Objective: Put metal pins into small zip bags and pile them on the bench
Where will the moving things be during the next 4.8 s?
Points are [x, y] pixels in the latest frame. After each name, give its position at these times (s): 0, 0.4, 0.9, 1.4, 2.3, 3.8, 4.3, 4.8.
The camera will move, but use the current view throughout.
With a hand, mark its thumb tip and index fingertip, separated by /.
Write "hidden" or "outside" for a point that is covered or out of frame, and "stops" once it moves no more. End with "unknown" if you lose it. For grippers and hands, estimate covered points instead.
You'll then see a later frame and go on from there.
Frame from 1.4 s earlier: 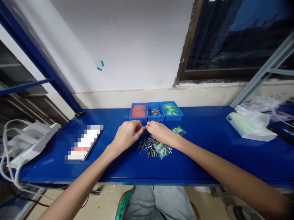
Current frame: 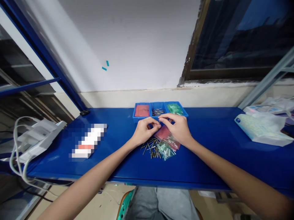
left hand: [160, 126]/[160, 126] [155, 121]/[154, 121] [156, 126]/[157, 124] [156, 122]/[156, 120] [156, 123]/[158, 122] [155, 127]/[155, 127] [154, 126]/[155, 126] [151, 124]/[152, 123]
right hand: [161, 119]/[158, 119] [160, 121]/[157, 123] [158, 123]/[159, 127] stops

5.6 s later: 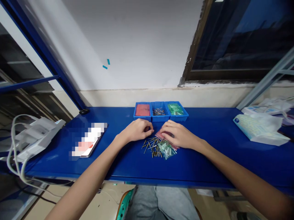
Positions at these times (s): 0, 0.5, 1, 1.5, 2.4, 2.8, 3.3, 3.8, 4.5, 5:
left hand: [152, 130]/[152, 132] [153, 127]/[154, 127] [157, 127]/[156, 128] [159, 127]/[158, 128] [157, 126]/[158, 126] [161, 125]/[160, 125] [161, 127]/[159, 125] [158, 125]/[161, 126] [162, 126]/[159, 124] [161, 128]/[158, 129]
right hand: [163, 134]/[160, 136] [164, 137]/[164, 140] [166, 127]/[166, 131] [165, 125]/[164, 126] [163, 127]/[160, 127] [162, 127]/[161, 129] [164, 126]/[163, 130] [164, 126]/[162, 129] [161, 128]/[159, 128] [163, 127]/[163, 128]

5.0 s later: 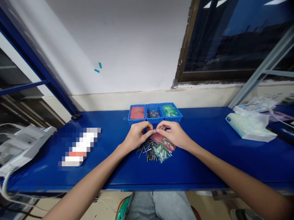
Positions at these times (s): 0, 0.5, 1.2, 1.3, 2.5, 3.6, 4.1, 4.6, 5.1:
small green zip bag of pins: hidden hidden hidden hidden hidden [174, 126] [167, 122] [156, 127] [155, 125]
left hand: [155, 131]/[152, 132] [151, 129]/[156, 119] [154, 128]/[151, 131] [155, 130]/[152, 131] [150, 131]/[146, 133] [147, 130]/[151, 130] [150, 131]/[154, 127] [151, 129]/[154, 127] [150, 127]/[152, 126]
right hand: [157, 130]/[157, 131] [157, 130]/[156, 129] [156, 130]/[156, 133] [158, 131]/[157, 134] [163, 131]/[160, 131] [178, 129]/[173, 128] [169, 120]/[164, 117] [160, 126]/[157, 120] [158, 129]/[153, 124]

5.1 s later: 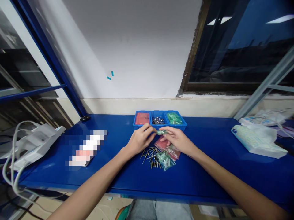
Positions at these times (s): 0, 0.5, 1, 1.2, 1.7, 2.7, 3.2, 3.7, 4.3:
small green zip bag of pins: [160, 132] [162, 131] [163, 133] [160, 131] [173, 110] [174, 118] stops
left hand: [155, 133]/[157, 133] [157, 138]/[161, 125] [158, 138]/[164, 129] [158, 136]/[162, 126] [169, 113]/[170, 107] [132, 154]/[132, 151] [129, 155]/[129, 153] [137, 149]/[143, 145] [152, 133]/[157, 130]
right hand: [162, 135]/[158, 131] [162, 133]/[164, 138] [163, 135]/[161, 137] [163, 133]/[162, 136] [176, 113]/[174, 109] unknown

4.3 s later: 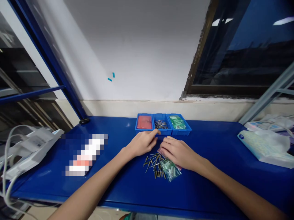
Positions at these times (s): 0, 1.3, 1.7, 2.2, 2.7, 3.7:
thin metal pin: hidden [157, 150] [156, 144] [161, 141] [163, 141] [163, 140]
left hand: [155, 139]/[160, 135] [158, 152]/[156, 151] [157, 145]/[155, 145] [163, 139]/[159, 139] [161, 142]/[163, 140] [162, 140]/[163, 139]
right hand: [161, 149]/[163, 152] [163, 148]/[165, 151] [163, 147]/[165, 151] [165, 142]/[165, 146] [165, 143]/[165, 147] [166, 140]/[164, 143]

